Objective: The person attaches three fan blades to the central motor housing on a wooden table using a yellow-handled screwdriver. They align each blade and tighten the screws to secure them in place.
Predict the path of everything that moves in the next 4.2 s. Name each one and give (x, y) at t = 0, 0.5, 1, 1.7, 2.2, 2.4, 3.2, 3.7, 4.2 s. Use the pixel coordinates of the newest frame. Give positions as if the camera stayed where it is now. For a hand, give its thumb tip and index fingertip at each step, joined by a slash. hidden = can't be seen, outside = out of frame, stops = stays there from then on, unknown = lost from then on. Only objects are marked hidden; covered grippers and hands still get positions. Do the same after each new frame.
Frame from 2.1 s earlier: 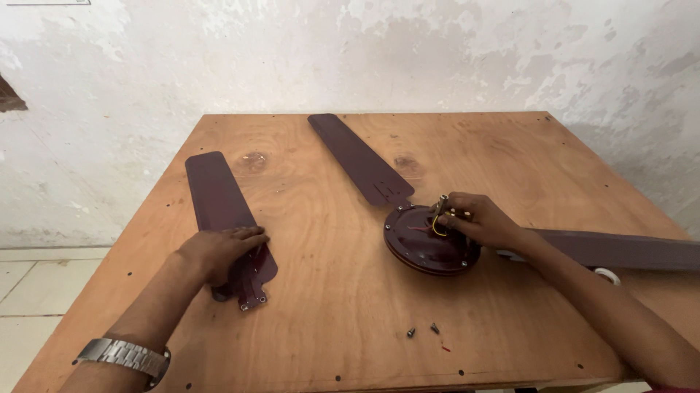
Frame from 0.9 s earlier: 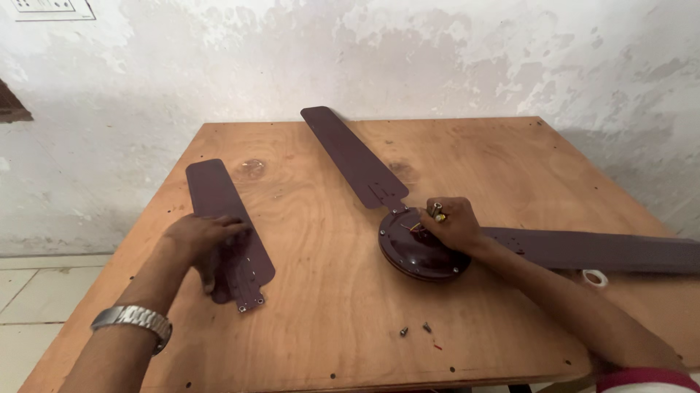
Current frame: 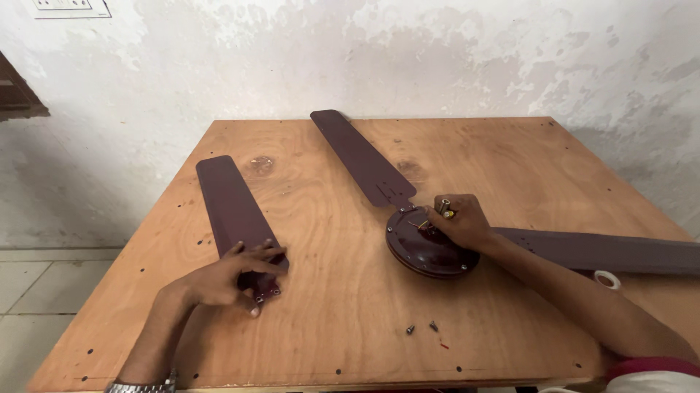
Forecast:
maroon fan blade: (236, 216) (238, 210) (246, 210) (243, 205) (230, 222) (228, 222) (228, 224) (227, 223) (222, 228)
maroon fan motor housing with two blades: (432, 241) (432, 242) (433, 242) (433, 241) (432, 243) (432, 241) (431, 242) (442, 229) (421, 232)
yellow-handled screwdriver: (448, 214) (448, 215) (450, 215) (449, 216) (451, 215) (450, 212) (455, 221) (466, 207) (440, 211)
left hand: (251, 320)/(286, 278) (268, 312)/(288, 283) (288, 302)/(303, 269) (310, 297)/(311, 257) (338, 290)/(320, 262) (340, 289)/(321, 263) (340, 290)/(320, 264) (339, 289)/(319, 262) (346, 288)/(325, 262)
right hand: (426, 208)/(446, 216) (426, 209)/(446, 218) (427, 209)/(448, 218) (427, 210)/(444, 218) (425, 212)/(441, 224) (419, 209)/(444, 221) (431, 208)/(446, 222) (447, 191)/(459, 206) (421, 194)/(434, 207)

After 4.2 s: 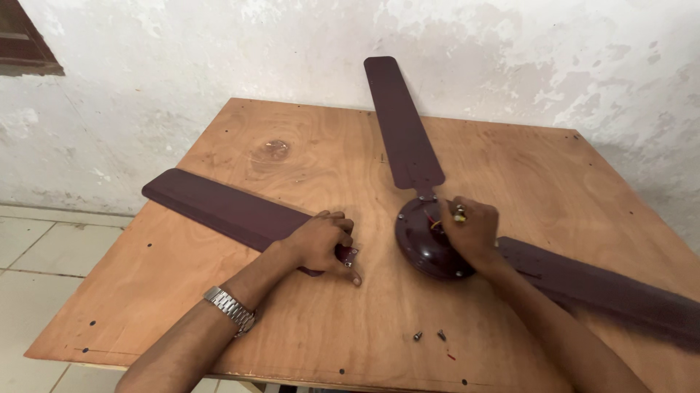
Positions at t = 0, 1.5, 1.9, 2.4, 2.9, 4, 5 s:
maroon fan blade: (235, 213) (186, 300) (273, 329) (283, 338) (285, 337) (285, 336) (291, 336)
maroon fan motor housing with two blades: (435, 237) (405, 237) stops
yellow-handled screwdriver: (458, 217) (423, 219) (424, 222) (446, 313) (436, 336) (393, 272) (392, 263)
left hand: (355, 287)/(335, 257) (353, 261)/(324, 242) (371, 258)/(334, 252) (371, 261)/(339, 267) (374, 264)/(345, 265) (371, 260)/(350, 267) (368, 259)/(354, 264)
right hand: (440, 199)/(452, 213) (394, 209)/(410, 212) (394, 217)/(413, 191) (427, 325)/(415, 307) (438, 340)/(411, 332) (389, 268)/(373, 259) (397, 260)/(382, 259)

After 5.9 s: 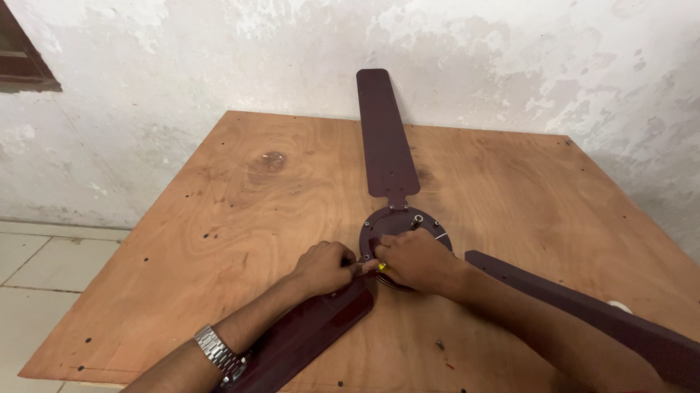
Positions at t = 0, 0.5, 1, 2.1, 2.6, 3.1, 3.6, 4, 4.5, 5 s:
yellow-handled screwdriver: (382, 266) (387, 276) (386, 272) (381, 275) (382, 279) (378, 276) (434, 327) (433, 298) (391, 258) (385, 261)
left hand: (363, 269)/(351, 275) (365, 269)/(351, 275) (363, 270)/(353, 274) (363, 273)/(346, 270) (361, 271)/(339, 277) (355, 271)/(344, 268) (357, 272)/(345, 267) (356, 273)/(351, 261) (355, 271)/(361, 262) (354, 271)/(362, 262)
right hand: (378, 267)/(390, 257) (394, 271)/(382, 264) (389, 268)/(375, 269) (384, 276)/(375, 267) (377, 279)/(384, 268) (379, 275)/(371, 268) (433, 349)/(443, 329) (422, 302)/(413, 295) (387, 260)/(375, 254) (380, 258)/(369, 254)

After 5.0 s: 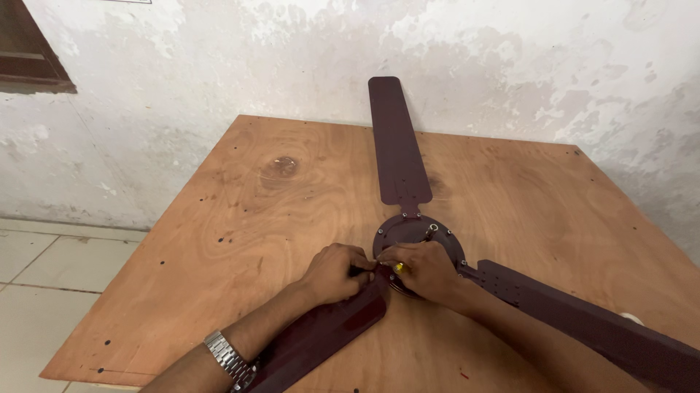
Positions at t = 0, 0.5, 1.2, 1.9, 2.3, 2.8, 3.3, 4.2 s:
yellow-handled screwdriver: (398, 267) (391, 266) (389, 273) (391, 282) (388, 277) (393, 270) (391, 274) (400, 267)
right hand: (393, 264)/(382, 260) (390, 264)/(380, 260) (393, 268)/(378, 259) (394, 275)/(379, 260) (380, 273)/(382, 261) (395, 268)/(379, 260) (393, 271)/(380, 260) (389, 261)/(390, 255)

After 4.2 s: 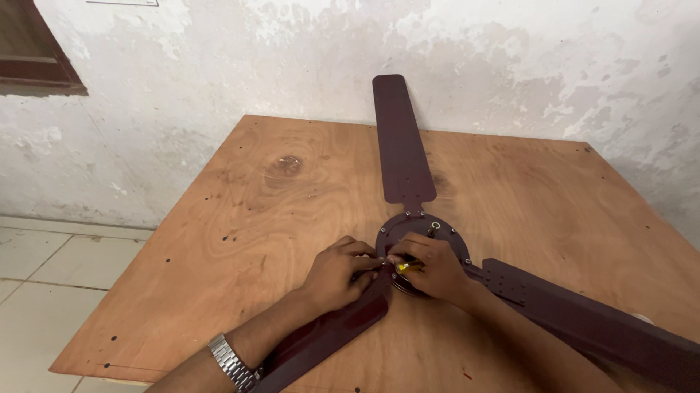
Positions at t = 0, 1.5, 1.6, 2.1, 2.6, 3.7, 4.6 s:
yellow-handled screwdriver: (402, 266) (447, 349) (445, 350) (439, 345) stops
left hand: (371, 277)/(381, 264) (374, 266)/(386, 261) (375, 266)/(387, 260) (380, 265)/(389, 260) (377, 266)/(386, 262) (370, 267)/(388, 263) (381, 267)/(379, 265)
right hand: (391, 260)/(393, 254) (426, 326)/(427, 320) (428, 330)/(427, 321) stops

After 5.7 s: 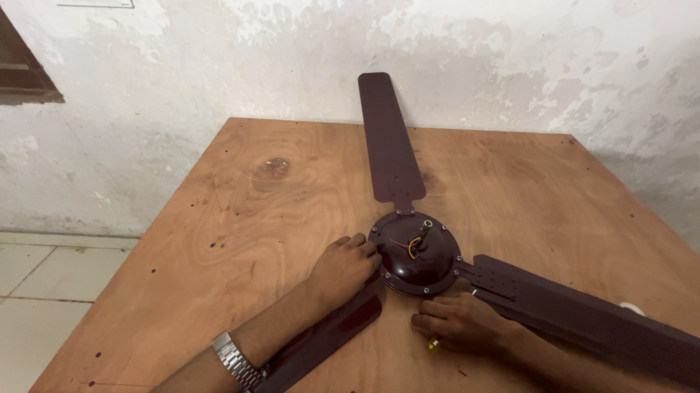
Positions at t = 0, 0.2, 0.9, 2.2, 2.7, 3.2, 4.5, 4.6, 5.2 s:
maroon fan blade: (299, 353) (300, 354) (298, 351) (297, 349) (296, 349) (295, 351) (272, 355) (271, 356) (276, 350)
yellow-handled screwdriver: (432, 344) (433, 344) (431, 347) (431, 347) (434, 345) (435, 348) (396, 244) (396, 240) (395, 237)
left hand: (366, 270)/(368, 266) (368, 269)/(368, 264) (368, 269)/(374, 263) (377, 265)/(370, 258) (372, 266)/(384, 259) (379, 265)/(373, 264) (362, 340)/(333, 258) stops
right hand: (427, 331)/(419, 323) (427, 331)/(420, 323) (428, 333)/(420, 324) (426, 335)/(419, 325) (428, 333)/(419, 324) (427, 336)/(420, 326) (405, 245)/(395, 224) (403, 239)/(396, 218) (401, 238)/(395, 215)

